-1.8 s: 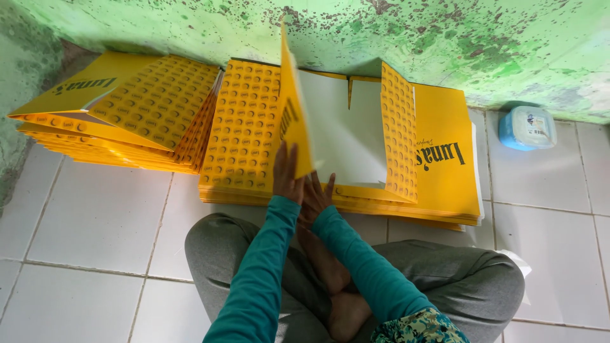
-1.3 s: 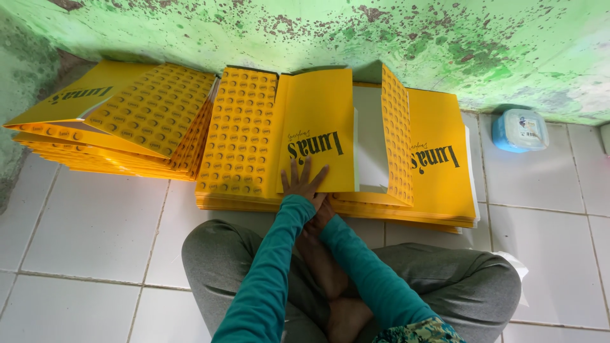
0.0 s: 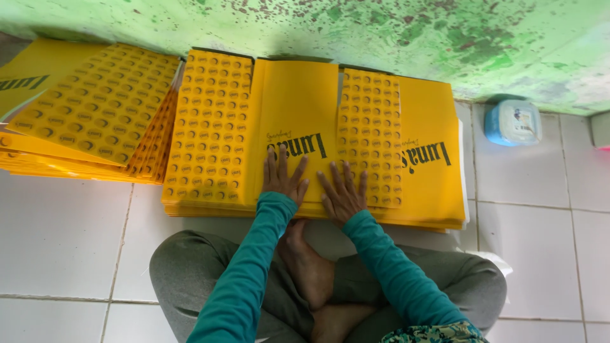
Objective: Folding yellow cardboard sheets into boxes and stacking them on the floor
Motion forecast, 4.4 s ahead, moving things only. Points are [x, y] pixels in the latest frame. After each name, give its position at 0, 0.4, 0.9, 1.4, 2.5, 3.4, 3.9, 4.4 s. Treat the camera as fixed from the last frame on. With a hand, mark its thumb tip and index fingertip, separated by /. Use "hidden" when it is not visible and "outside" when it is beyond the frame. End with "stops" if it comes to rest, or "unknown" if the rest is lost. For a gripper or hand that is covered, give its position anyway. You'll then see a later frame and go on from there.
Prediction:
left hand: [308, 179]/[307, 155] [296, 154]/[284, 131] [298, 113]/[279, 95] [300, 181]/[281, 157] [290, 150]/[272, 132] [294, 142]/[275, 124] [291, 201]/[272, 179] [313, 198]/[295, 175]
right hand: [325, 196]/[318, 172] [320, 195]/[313, 172] [321, 194]/[315, 171] [321, 195]/[316, 173] [315, 201]/[316, 174] stops

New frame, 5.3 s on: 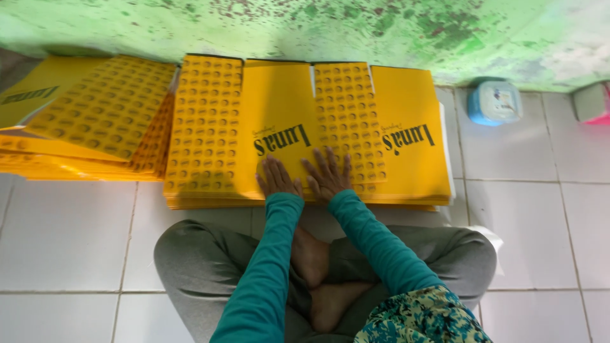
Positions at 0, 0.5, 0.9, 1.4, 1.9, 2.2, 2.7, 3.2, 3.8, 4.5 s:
left hand: [298, 180]/[279, 160] [330, 166]/[326, 145] [339, 178]/[334, 156] [315, 181]/[326, 163] [329, 167]/[330, 146] [306, 179]/[309, 157] [283, 171]/[262, 151] [273, 119]/[251, 104] [304, 153]/[284, 133] [325, 180]/[310, 158]
right hand: [308, 179]/[303, 160] [332, 150]/[332, 134] [351, 167]/[352, 148] [348, 171]/[353, 146] [347, 166]/[355, 143] [344, 170]/[349, 147] [343, 173]/[346, 150] [343, 174]/[347, 150] [343, 175]/[349, 150] [345, 178]/[349, 154]

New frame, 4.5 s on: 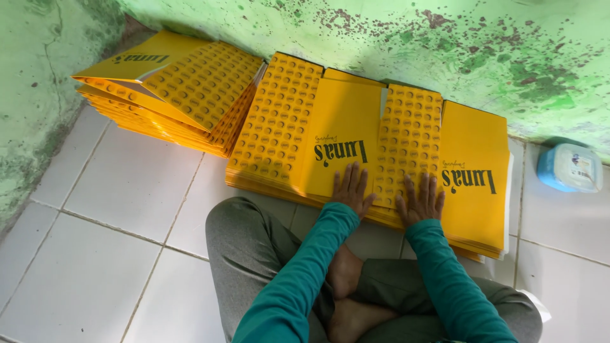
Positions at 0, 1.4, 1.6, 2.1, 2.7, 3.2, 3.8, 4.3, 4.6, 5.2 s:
yellow Luna's cardboard box sheet: [374, 145] [376, 143] [375, 143] [377, 144] [375, 142] [376, 142] [376, 148] [365, 162] [350, 178] [137, 110]
left hand: [376, 195]/[366, 170] [373, 196]/[367, 169] [375, 194]/[374, 169] [373, 193]/[377, 173] [371, 201]/[380, 179] [370, 202]/[380, 182] [357, 190]/[351, 172] [304, 192]/[291, 179] [290, 204]/[280, 188] [101, 116]/[91, 109]
right hand: [397, 199]/[406, 177] [393, 198]/[405, 176] [394, 197]/[404, 175] [380, 196]/[385, 176] [420, 201]/[431, 182] [375, 198]/[387, 179] [426, 206]/[442, 193] [421, 211]/[433, 203] [426, 215]/[422, 204] [302, 148]/[302, 129]

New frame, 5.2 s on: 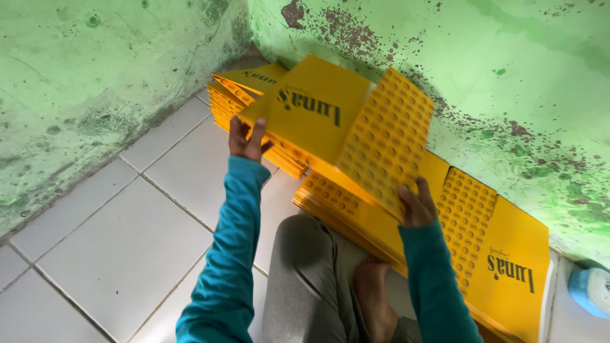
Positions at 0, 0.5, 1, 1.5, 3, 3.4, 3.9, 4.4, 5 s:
yellow Luna's cardboard box sheet: [338, 124] [287, 93] [277, 103] [284, 91] [298, 100] stops
yellow Luna's cardboard box sheet: [434, 219] [434, 219] [434, 219] [434, 219] [436, 212] [458, 204] outside [558, 238] [456, 230]
left hand: [265, 115]/[252, 108] [246, 80]/[212, 72] [257, 117]/[239, 104] [251, 104]/[237, 94] [388, 235]/[386, 231] [413, 257]/[420, 239] [568, 342]/[568, 284] [431, 273]/[448, 244] [370, 241]/[372, 235]
right hand: [399, 191]/[405, 177] [320, 123]/[325, 127] [301, 143]/[317, 134] [316, 123]/[326, 121] [405, 260]/[412, 243] [467, 230]/[466, 222] outside [529, 315]/[529, 315] [484, 322]/[508, 330]

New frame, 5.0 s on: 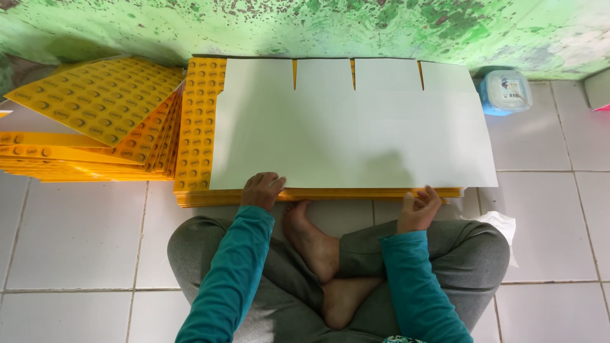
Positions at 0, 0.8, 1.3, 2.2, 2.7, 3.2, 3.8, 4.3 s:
yellow Luna's cardboard box sheet: [351, 124] [348, 118] [347, 109] [349, 110] [351, 112] [346, 111] [341, 114] [317, 121]
left hand: [284, 187]/[282, 179] [282, 177]/[277, 174] [283, 162]/[281, 145] [269, 163]/[265, 141] [270, 161]/[250, 140] [326, 163]/[319, 140] [326, 161]/[318, 140] [303, 167]/[294, 147]
right hand: [410, 193]/[431, 187] [334, 175]/[338, 171] [333, 161]/[325, 147] [326, 167]/[322, 147] [326, 168]/[323, 147] [332, 165]/[326, 145] [433, 157]/[434, 135] [411, 154]/[414, 133]

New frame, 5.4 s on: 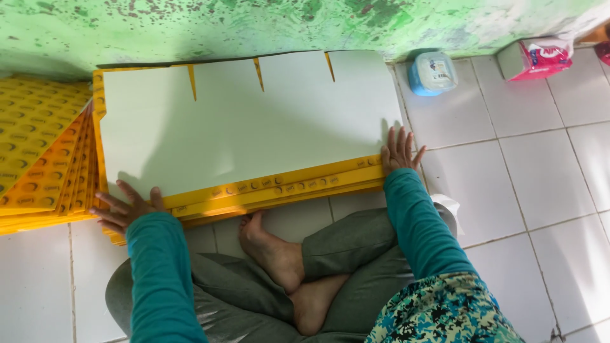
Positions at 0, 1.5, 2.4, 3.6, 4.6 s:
yellow Luna's cardboard box sheet: [253, 129] [266, 129] [261, 128] [265, 132] [243, 135]
left hand: [155, 188]/[116, 181] [142, 200]/[109, 194] [273, 184]/[255, 164] [357, 162]/[342, 138] [267, 150]/[274, 137]
right hand: [385, 147]/[392, 128] [396, 150]/[412, 134] [276, 185]/[273, 162] [389, 154]/[418, 143] [317, 183]/[301, 176]

